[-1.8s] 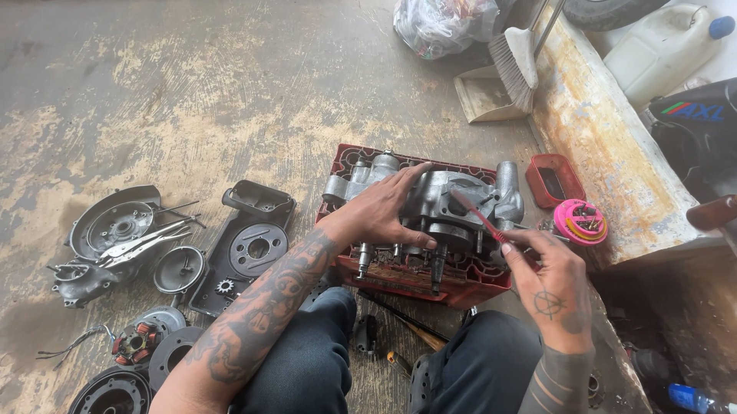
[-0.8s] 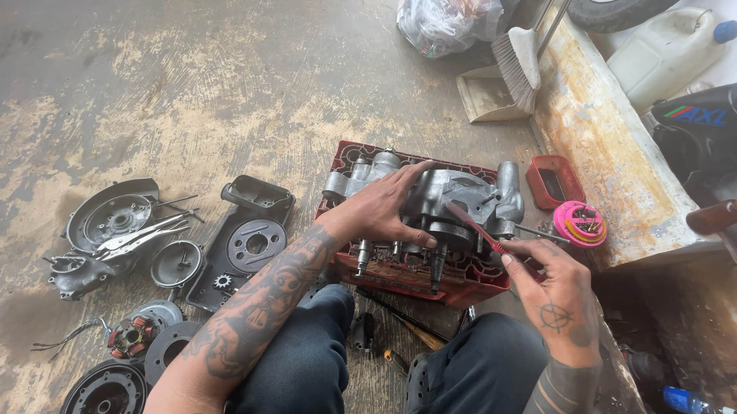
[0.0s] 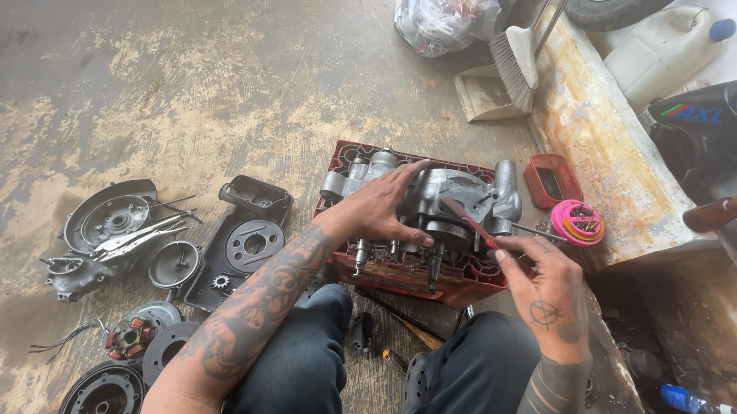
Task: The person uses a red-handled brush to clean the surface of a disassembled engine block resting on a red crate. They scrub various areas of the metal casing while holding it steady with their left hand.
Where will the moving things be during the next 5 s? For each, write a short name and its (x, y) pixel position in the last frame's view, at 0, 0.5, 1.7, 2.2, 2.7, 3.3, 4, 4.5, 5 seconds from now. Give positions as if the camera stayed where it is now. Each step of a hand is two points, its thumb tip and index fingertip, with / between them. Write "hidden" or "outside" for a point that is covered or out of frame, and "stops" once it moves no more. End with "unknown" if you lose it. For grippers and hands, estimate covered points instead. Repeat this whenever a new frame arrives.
red-handled brush: (477, 228) (475, 233) (505, 232) (508, 233) (509, 232) (509, 235) (487, 235) (481, 232) (491, 234)
left hand: (430, 245)/(430, 158) (430, 245)/(430, 159) (431, 244)/(430, 158) (431, 244)/(430, 158) (430, 244)/(429, 159) (430, 243)/(429, 159) (430, 245)/(429, 159) (429, 244)/(429, 159) (436, 228)/(431, 160)
right hand: (501, 253)/(495, 241) (504, 258)/(497, 246) (532, 262)/(528, 249) (533, 263)/(528, 250) (533, 263)/(531, 251) (535, 265)/(528, 254) (515, 264)/(509, 253) (507, 258)/(503, 249) (519, 256)/(516, 247)

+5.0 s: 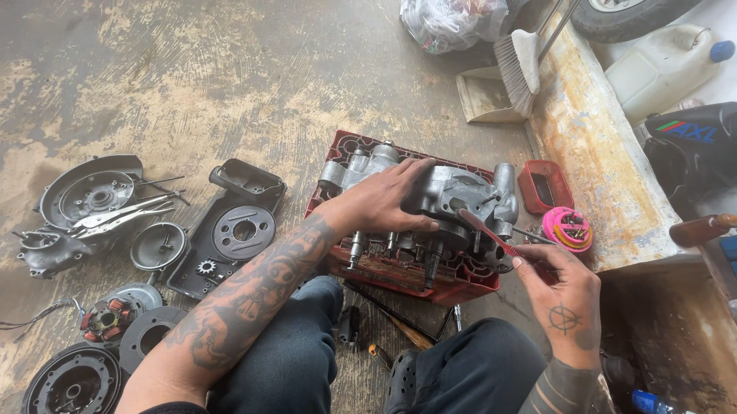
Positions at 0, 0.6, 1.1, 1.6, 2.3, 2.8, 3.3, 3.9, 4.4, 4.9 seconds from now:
left hand: (438, 227)/(436, 157) (448, 221)/(438, 162) (443, 213)/(435, 162) (442, 216)/(435, 167) (433, 214)/(434, 167) (432, 212)/(433, 170) (439, 211)/(432, 173) (445, 216)/(432, 170) (441, 214)/(436, 165) (441, 214)/(436, 164)

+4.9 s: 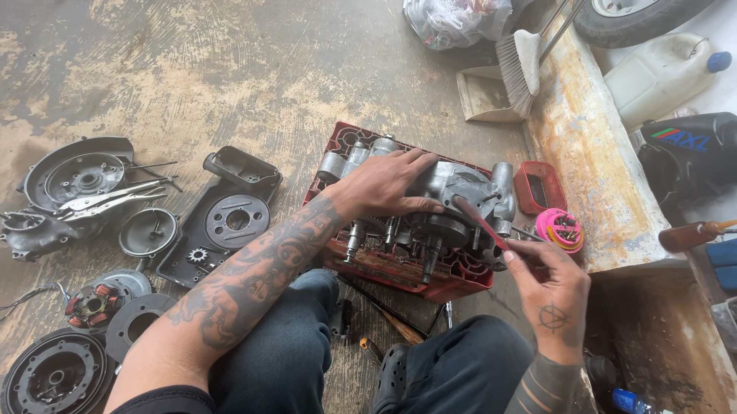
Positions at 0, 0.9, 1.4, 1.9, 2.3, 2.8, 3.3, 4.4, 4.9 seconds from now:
left hand: (442, 210)/(438, 160) (441, 210)/(436, 160) (441, 219)/(437, 158) (430, 239)/(440, 148) (433, 236)/(439, 149) (423, 240)/(438, 150) (419, 242)/(437, 151) (379, 211)/(387, 169) (380, 210)/(384, 174)

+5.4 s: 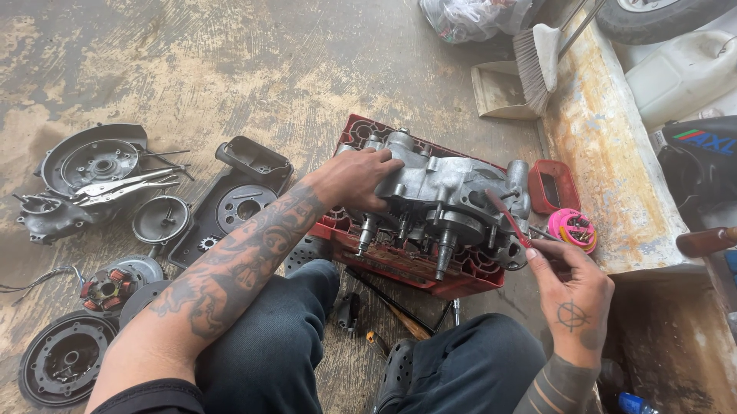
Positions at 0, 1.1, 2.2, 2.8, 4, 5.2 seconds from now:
left hand: (390, 206)/(399, 167) (412, 208)/(409, 166) (411, 209)/(406, 168) (411, 207)/(405, 168) (411, 209)/(404, 169) (415, 211)/(416, 154)

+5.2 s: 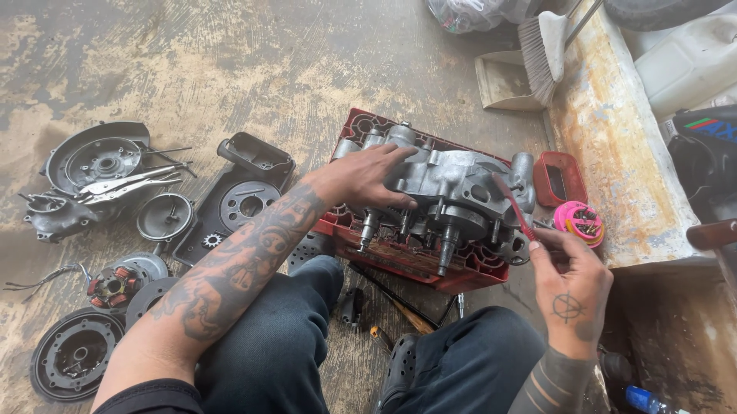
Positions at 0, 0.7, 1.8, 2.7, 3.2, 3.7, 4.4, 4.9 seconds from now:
red-handled brush: (516, 209) (511, 207) (508, 216) (502, 218) (500, 226) (516, 220) (508, 221) (505, 223)
left hand: (417, 207)/(418, 148) (450, 239)/(464, 146) (450, 234)/(467, 141) (447, 235)/(463, 143) stops

